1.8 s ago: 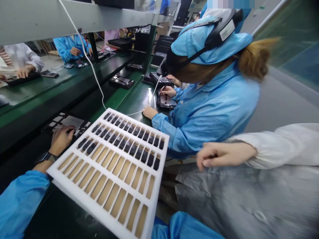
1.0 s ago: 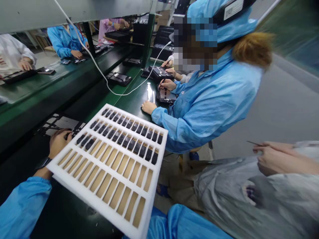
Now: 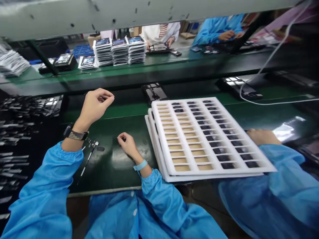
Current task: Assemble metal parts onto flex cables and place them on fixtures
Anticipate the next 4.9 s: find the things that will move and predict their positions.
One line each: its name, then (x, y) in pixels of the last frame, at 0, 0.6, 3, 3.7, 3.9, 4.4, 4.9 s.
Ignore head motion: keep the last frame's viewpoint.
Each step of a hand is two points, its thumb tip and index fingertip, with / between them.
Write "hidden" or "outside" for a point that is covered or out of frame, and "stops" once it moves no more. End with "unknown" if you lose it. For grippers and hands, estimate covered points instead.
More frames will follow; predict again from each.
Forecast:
left hand: (112, 99)/(113, 99) (149, 93)/(153, 93) (138, 80)/(135, 83) (85, 165)/(85, 161) (88, 158)/(83, 155) (77, 214)/(83, 192) outside
right hand: (119, 138)/(118, 139) (117, 139)/(116, 139) (115, 137)/(116, 137) (117, 140)/(119, 142) (116, 142)/(120, 143) (117, 145)/(121, 145) (122, 142)/(125, 141)

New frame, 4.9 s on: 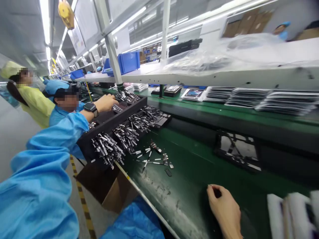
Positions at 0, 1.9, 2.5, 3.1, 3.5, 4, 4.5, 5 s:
panel of small circuit boards with flex cables: (117, 108) (161, 128) (200, 166) (198, 162) (200, 164) (202, 169) stops
left hand: (111, 106)/(117, 105) (160, 117)/(157, 117) (218, 153)/(224, 151) (203, 159)/(197, 161) (204, 163)/(196, 163) (205, 167)/(201, 167) (207, 171)/(203, 166) (206, 171)/(203, 167)
right hand: (208, 186)/(209, 188) (208, 176)/(202, 175) (215, 180)/(207, 183) (204, 177)/(199, 176) (208, 187)/(197, 178) (202, 178)/(198, 183) (196, 179)/(199, 184) (194, 179)/(198, 183)

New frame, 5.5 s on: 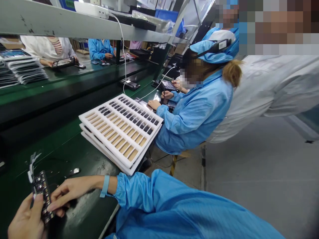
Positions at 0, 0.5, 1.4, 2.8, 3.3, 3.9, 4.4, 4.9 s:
panel of small circuit boards with flex cables: (42, 194) (46, 194) (41, 198) (49, 196) (49, 197) (63, 174) (55, 194) (55, 196)
right hand: (47, 223)/(56, 214) (51, 225)/(57, 214) (44, 221)/(56, 215) (50, 217)/(65, 214) (55, 201)/(62, 202) (61, 177)/(73, 179) (51, 199)/(67, 196) (51, 206)/(67, 201)

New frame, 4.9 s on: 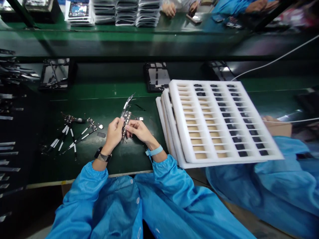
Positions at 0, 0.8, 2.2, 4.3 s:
panel of small circuit boards with flex cables: (126, 123) (125, 122) (133, 118) (129, 116)
black flex cable with white labels and metal part: (90, 123) (90, 123) (89, 126) (128, 65)
left hand: (125, 117)/(123, 126) (124, 117)/(125, 125) (105, 133)/(104, 132) (133, 57)/(131, 59)
right hand: (124, 127)/(128, 131) (126, 127)/(128, 132) (135, 121)/(138, 127) (129, 117)/(132, 125)

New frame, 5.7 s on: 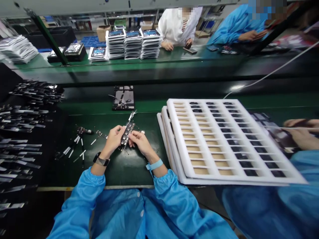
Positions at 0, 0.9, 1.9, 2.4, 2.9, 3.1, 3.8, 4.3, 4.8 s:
left hand: (127, 126)/(125, 133) (127, 127)/(127, 135) (125, 128)/(123, 136) (127, 128)/(125, 137) (125, 127)/(124, 136) (124, 127)/(123, 135) (129, 130)/(130, 139) (129, 131)/(131, 141) (128, 130)/(128, 136)
right hand: (128, 134)/(131, 140) (125, 138)/(129, 144) (121, 144)/(125, 151) (121, 145)/(124, 151) (122, 146)/(124, 151) (126, 140)/(125, 143) (127, 137)/(131, 142) stops

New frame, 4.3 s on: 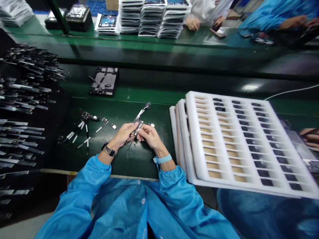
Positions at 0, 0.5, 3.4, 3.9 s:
panel of small circuit boards with flex cables: (137, 128) (136, 127) (133, 121) (137, 124)
thin black circuit board edge strip: hidden hidden (140, 123) outside
left hand: (141, 122)/(139, 133) (140, 121)/(137, 127) (132, 124)/(128, 125) (134, 124)/(134, 125)
right hand: (138, 130)/(139, 135) (136, 130)/(138, 134) (152, 118)/(150, 124) outside

